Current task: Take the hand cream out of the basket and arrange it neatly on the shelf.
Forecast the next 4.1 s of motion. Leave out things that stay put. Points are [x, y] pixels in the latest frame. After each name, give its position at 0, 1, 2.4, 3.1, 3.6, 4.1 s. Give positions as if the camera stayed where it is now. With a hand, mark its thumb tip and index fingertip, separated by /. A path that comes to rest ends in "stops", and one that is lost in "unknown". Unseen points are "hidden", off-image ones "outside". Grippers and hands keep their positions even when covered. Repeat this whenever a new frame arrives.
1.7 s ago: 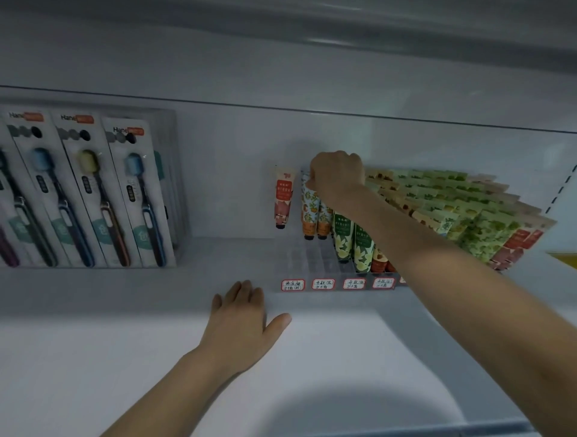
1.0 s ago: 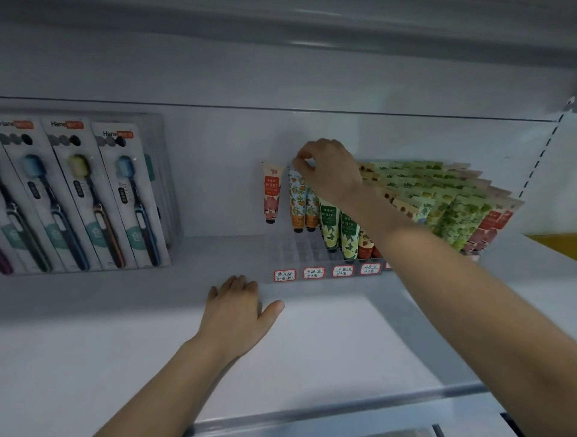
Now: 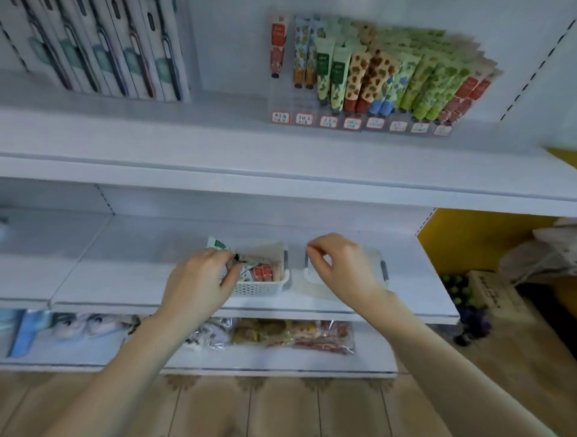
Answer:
red hand cream tube: hidden hidden [264, 264] [270, 245] [273, 247] [274, 280]
red hand cream tube: hidden [259, 275] [259, 270] [258, 251] [257, 261] [257, 261]
blue orange-print hand cream tube: hidden hidden hidden [239, 261] [230, 258] [214, 294]
blue orange-print hand cream tube: hidden hidden hidden [232, 259] [222, 261] [202, 295]
blue orange-print hand cream tube: hidden [249, 267] [252, 253] [223, 234] [206, 232] [176, 251]
left hand: [243, 263]/[231, 269] [250, 282]/[248, 269] [248, 270]/[248, 263] [242, 245]/[239, 241] [230, 242]/[227, 238] [216, 265]/[208, 257]
right hand: [310, 244]/[308, 250] [261, 273]/[262, 269] [260, 269]/[259, 272] [259, 244]/[260, 243] [263, 243]/[264, 246] [269, 262]/[259, 267]

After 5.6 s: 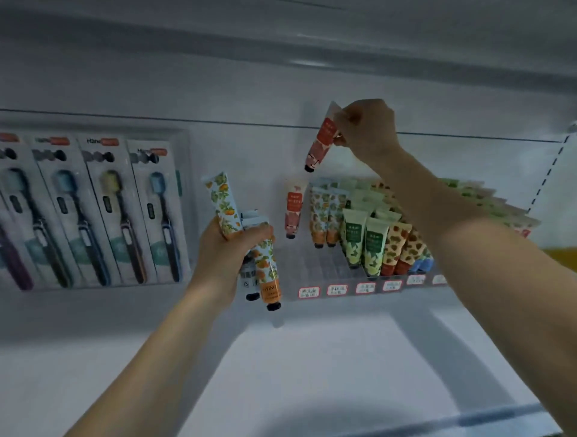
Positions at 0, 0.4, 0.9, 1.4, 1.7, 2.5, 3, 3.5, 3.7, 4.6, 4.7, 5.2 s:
red hand cream tube: [323, 139] [300, 149] [300, 162] [303, 196] [304, 197] [305, 200] [303, 209] stops
blue orange-print hand cream tube: [265, 267] [262, 249] [266, 247] [259, 257] [258, 257] [253, 262] [252, 284] stops
blue orange-print hand cream tube: [250, 268] [246, 250] [252, 248] [244, 258] [242, 258] [238, 263] [234, 285] [239, 283] [236, 284] stops
blue orange-print hand cream tube: [225, 207] [233, 194] [234, 192] [235, 201] [232, 199] [235, 203] [228, 222] [233, 221] [230, 222] stops
left hand: [268, 228]/[263, 219] [267, 215]/[260, 203] [270, 211]/[263, 199] [268, 224]/[262, 209] [264, 223]/[258, 208] [265, 228]/[258, 219] [260, 248]/[252, 240] [266, 247]/[259, 237] stops
right hand: [346, 112]/[339, 132] [314, 117]/[309, 131] [309, 138]/[307, 142] [303, 168]/[303, 165] [303, 171]/[304, 167] [307, 170]/[309, 177] [304, 185]/[310, 178] [305, 183]/[306, 180] [305, 184]/[308, 181] [305, 182]/[306, 182] [303, 183]/[305, 182] [298, 180]/[303, 179]

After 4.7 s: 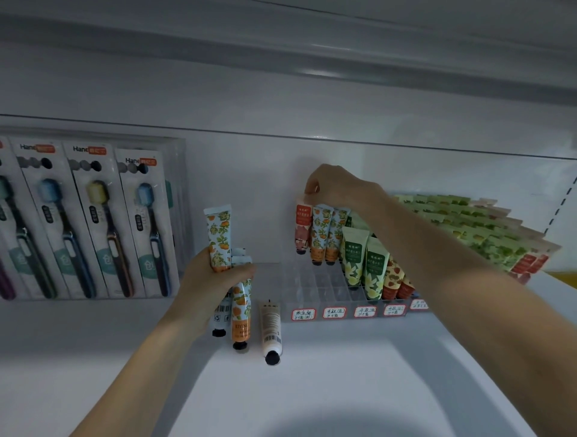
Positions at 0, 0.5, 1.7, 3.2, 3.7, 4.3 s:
red hand cream tube: [271, 332] [271, 332] [265, 339] [288, 217] [287, 221] [289, 222]
blue orange-print hand cream tube: [241, 305] [242, 306] [218, 302] [215, 310] [217, 312] [220, 313]
blue orange-print hand cream tube: [222, 308] [222, 307] [200, 304] [196, 313] [197, 315] [200, 318]
blue orange-print hand cream tube: [219, 240] [220, 240] [192, 234] [190, 243] [194, 244] [198, 247]
left hand: [254, 269]/[248, 254] [256, 268]/[248, 255] [232, 262]/[227, 253] [227, 271]/[224, 259] [230, 274]/[226, 263] [234, 277]/[228, 270]
right hand: [303, 197]/[305, 195] [297, 194]/[303, 192] [256, 321]/[269, 323] [283, 189]/[288, 189] stops

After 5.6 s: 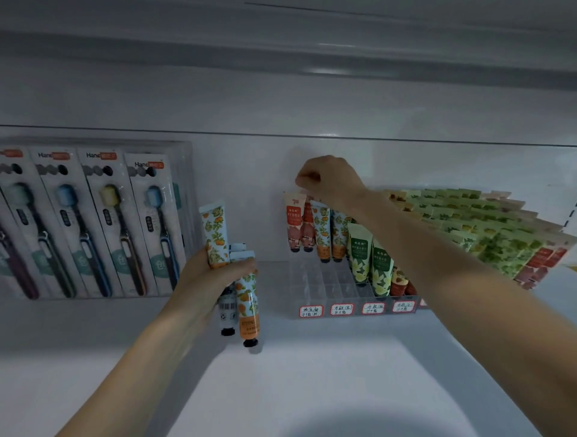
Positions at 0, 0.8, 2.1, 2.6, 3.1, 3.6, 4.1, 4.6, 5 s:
blue orange-print hand cream tube: [246, 300] [279, 275] [336, 242] [338, 243] [337, 258] stops
blue orange-print hand cream tube: [228, 304] [261, 266] [248, 297] [256, 296] [263, 283] [280, 283] [331, 230] [326, 242] [327, 241]
blue orange-print hand cream tube: [216, 236] [234, 208] [230, 245] [237, 246] [227, 239] [246, 242] [252, 261] [257, 264] [257, 263]
left hand: [256, 263]/[251, 251] [287, 230]/[277, 217] [267, 262]/[260, 259] [270, 268]/[267, 258] [267, 257]/[265, 249] [278, 255]/[288, 259] [257, 255]/[264, 264] [264, 256]/[267, 269] [264, 256]/[270, 269]
right hand: [299, 174]/[298, 178] [275, 277]/[288, 274] [348, 217]/[349, 214] [344, 217]/[350, 211] [300, 222]/[302, 229] [295, 238]/[295, 242] [336, 187]/[336, 193] [328, 202]/[329, 204] [326, 205]/[332, 210]

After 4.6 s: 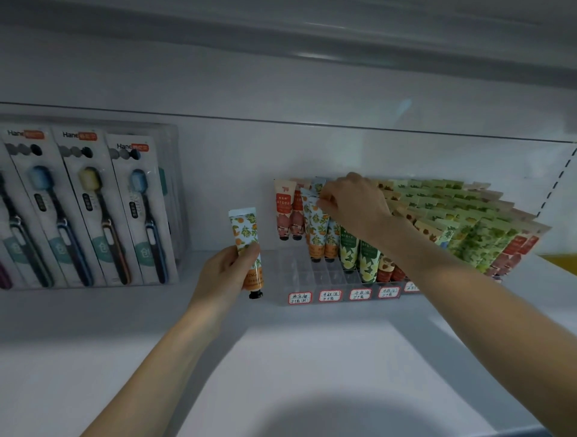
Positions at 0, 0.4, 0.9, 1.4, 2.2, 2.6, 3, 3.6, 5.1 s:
blue orange-print hand cream tube: [247, 250] [247, 250] [246, 250] [246, 250] [308, 235] [338, 237] [338, 240] [339, 240] hidden
left hand: [254, 243]/[258, 256] [255, 243]/[261, 256] [256, 243]/[263, 253] [256, 245]/[264, 256] [302, 267]/[288, 271] [334, 371]/[311, 336] [336, 371]/[317, 331] [339, 362]/[313, 341] outside
right hand: [319, 189]/[319, 192] [316, 193]/[321, 198] [307, 182]/[311, 185] [315, 183]/[319, 185] [307, 203]/[314, 208] [340, 205]/[346, 211] [344, 208]/[364, 226] [343, 204]/[341, 199] outside

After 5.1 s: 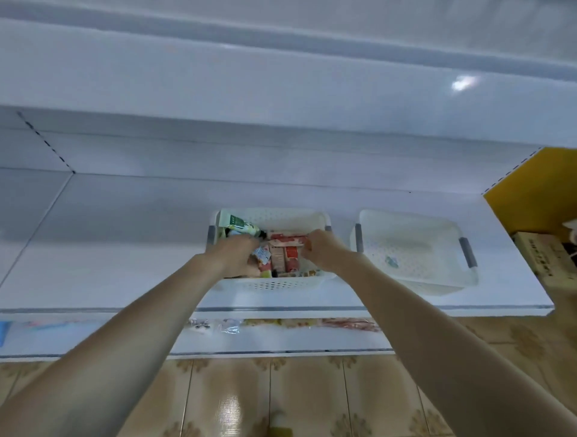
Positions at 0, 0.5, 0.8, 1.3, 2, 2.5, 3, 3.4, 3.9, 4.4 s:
blue orange-print hand cream tube: hidden [289, 273] [288, 262] [331, 265] hidden hidden hidden hidden hidden hidden
yellow-green hand cream tube: hidden [265, 263] [274, 244] [234, 246] hidden outside outside outside outside hidden
blue orange-print hand cream tube: [261, 255] [249, 251] [239, 248] [214, 241] hidden outside outside outside outside outside
left hand: [260, 264]/[262, 244] [254, 249]/[265, 240] [261, 245]/[262, 243] [249, 256]/[241, 261] unknown
right hand: [308, 245]/[306, 254] [313, 263]/[308, 267] [306, 256]/[301, 257] [322, 263]/[327, 250] unknown

